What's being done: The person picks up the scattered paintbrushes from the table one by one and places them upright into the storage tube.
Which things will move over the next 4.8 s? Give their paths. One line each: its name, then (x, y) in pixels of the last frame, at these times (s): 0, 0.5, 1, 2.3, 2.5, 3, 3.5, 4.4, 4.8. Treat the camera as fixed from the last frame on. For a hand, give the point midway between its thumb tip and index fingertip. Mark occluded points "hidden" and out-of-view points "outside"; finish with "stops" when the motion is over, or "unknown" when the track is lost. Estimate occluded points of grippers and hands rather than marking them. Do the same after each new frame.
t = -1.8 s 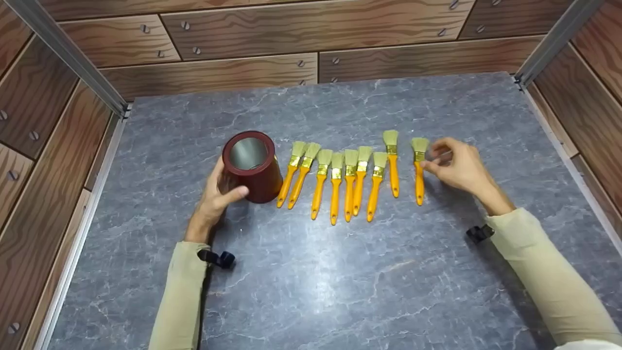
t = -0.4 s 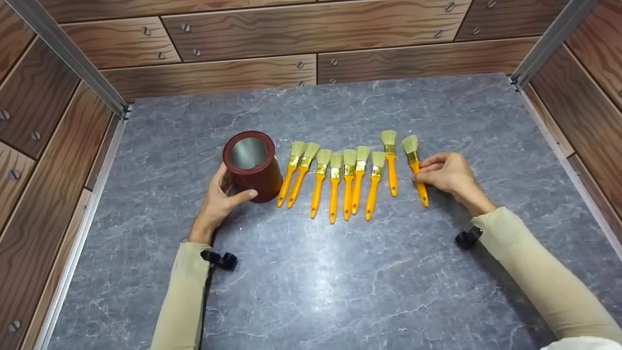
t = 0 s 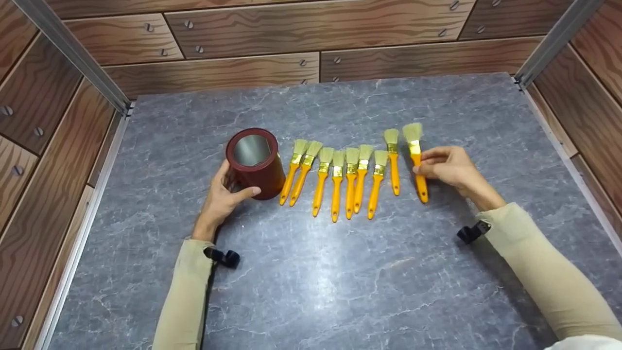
orange-handled paintbrush: (417, 162) (400, 128) (357, 114) (261, 110) (253, 116) (251, 131) (249, 159) stops
right hand: (421, 170) (402, 139) (363, 128) (269, 123) (262, 130) (263, 140) (266, 139) (321, 140) (356, 140)

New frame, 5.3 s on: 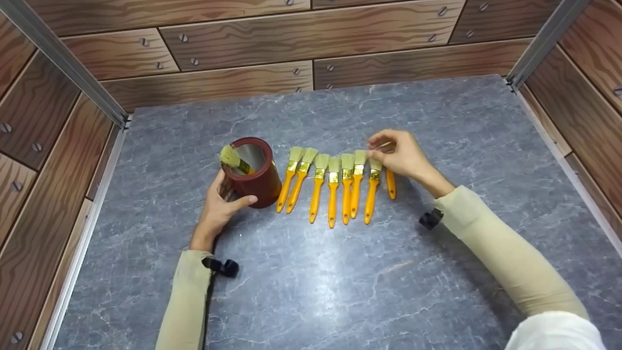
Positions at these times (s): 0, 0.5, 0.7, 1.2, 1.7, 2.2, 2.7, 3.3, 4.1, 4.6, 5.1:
orange-handled paintbrush: (390, 173) (390, 173) (390, 173) (389, 166) (389, 165) (390, 164) (389, 158) (363, 142) (309, 125) (271, 118) (238, 121)
right hand: (377, 154) (392, 163) (394, 169) (397, 173) (398, 174) (398, 172) (396, 166) (372, 157) (319, 142) (282, 136) (252, 138)

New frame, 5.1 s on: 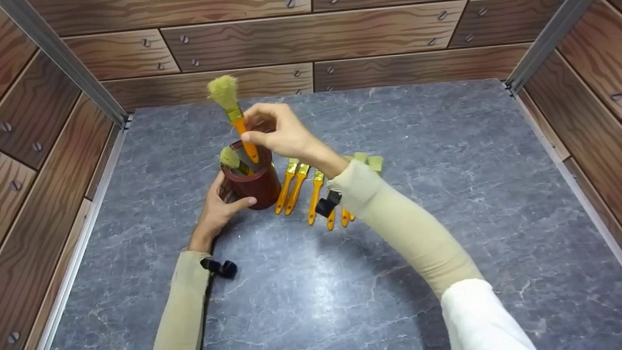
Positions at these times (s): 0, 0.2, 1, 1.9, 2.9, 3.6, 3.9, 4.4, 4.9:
orange-handled paintbrush: (238, 122) (234, 124) (243, 160) stops
orange-handled paintbrush: (374, 171) (374, 171) (374, 171) (374, 171) (374, 171) (374, 171) (373, 191) stops
right hand: (252, 139) (249, 140) (256, 141) (302, 141) (359, 169) (379, 195) (382, 200) stops

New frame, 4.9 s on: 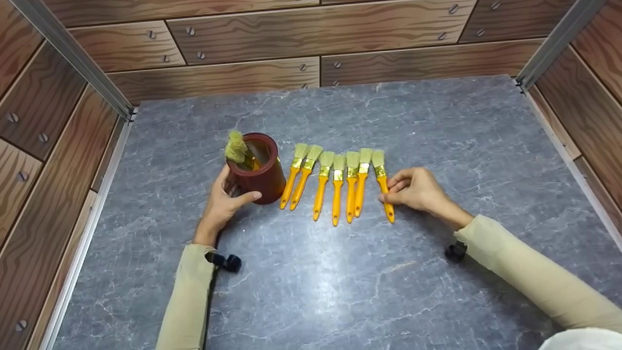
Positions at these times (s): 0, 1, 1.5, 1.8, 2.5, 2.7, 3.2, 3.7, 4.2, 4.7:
orange-handled paintbrush: (384, 186) (389, 171) (382, 154) (373, 145) (329, 134) (317, 131) (288, 116) (263, 112) (251, 114) (251, 123)
right hand: (391, 198) (396, 185) (387, 173) (378, 164) (337, 153) (326, 151) (298, 138) (274, 132) (263, 132) (263, 137)

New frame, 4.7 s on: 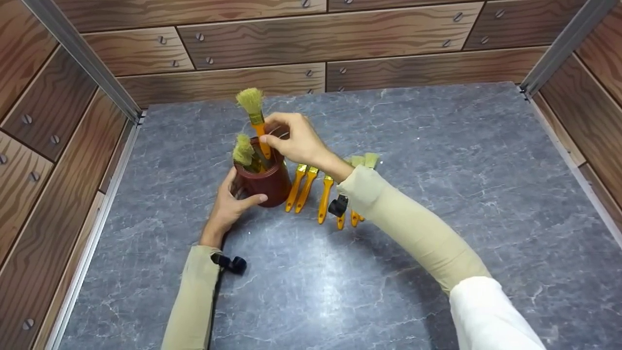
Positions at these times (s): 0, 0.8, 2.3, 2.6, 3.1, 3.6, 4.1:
orange-handled paintbrush: (259, 126) (262, 152) stops
right hand: (270, 141) (279, 137) (349, 170) (360, 179) (372, 193) (377, 194) (378, 194)

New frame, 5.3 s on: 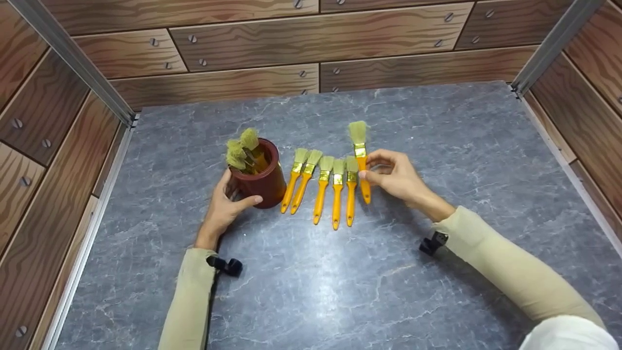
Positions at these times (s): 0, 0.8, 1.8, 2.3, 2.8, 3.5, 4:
orange-handled paintbrush: (362, 162) (316, 137) (263, 119) (252, 126) (246, 130) (258, 155) (258, 155)
right hand: (368, 176) (324, 151) (273, 132) (263, 136) (259, 140) (261, 142) (275, 141)

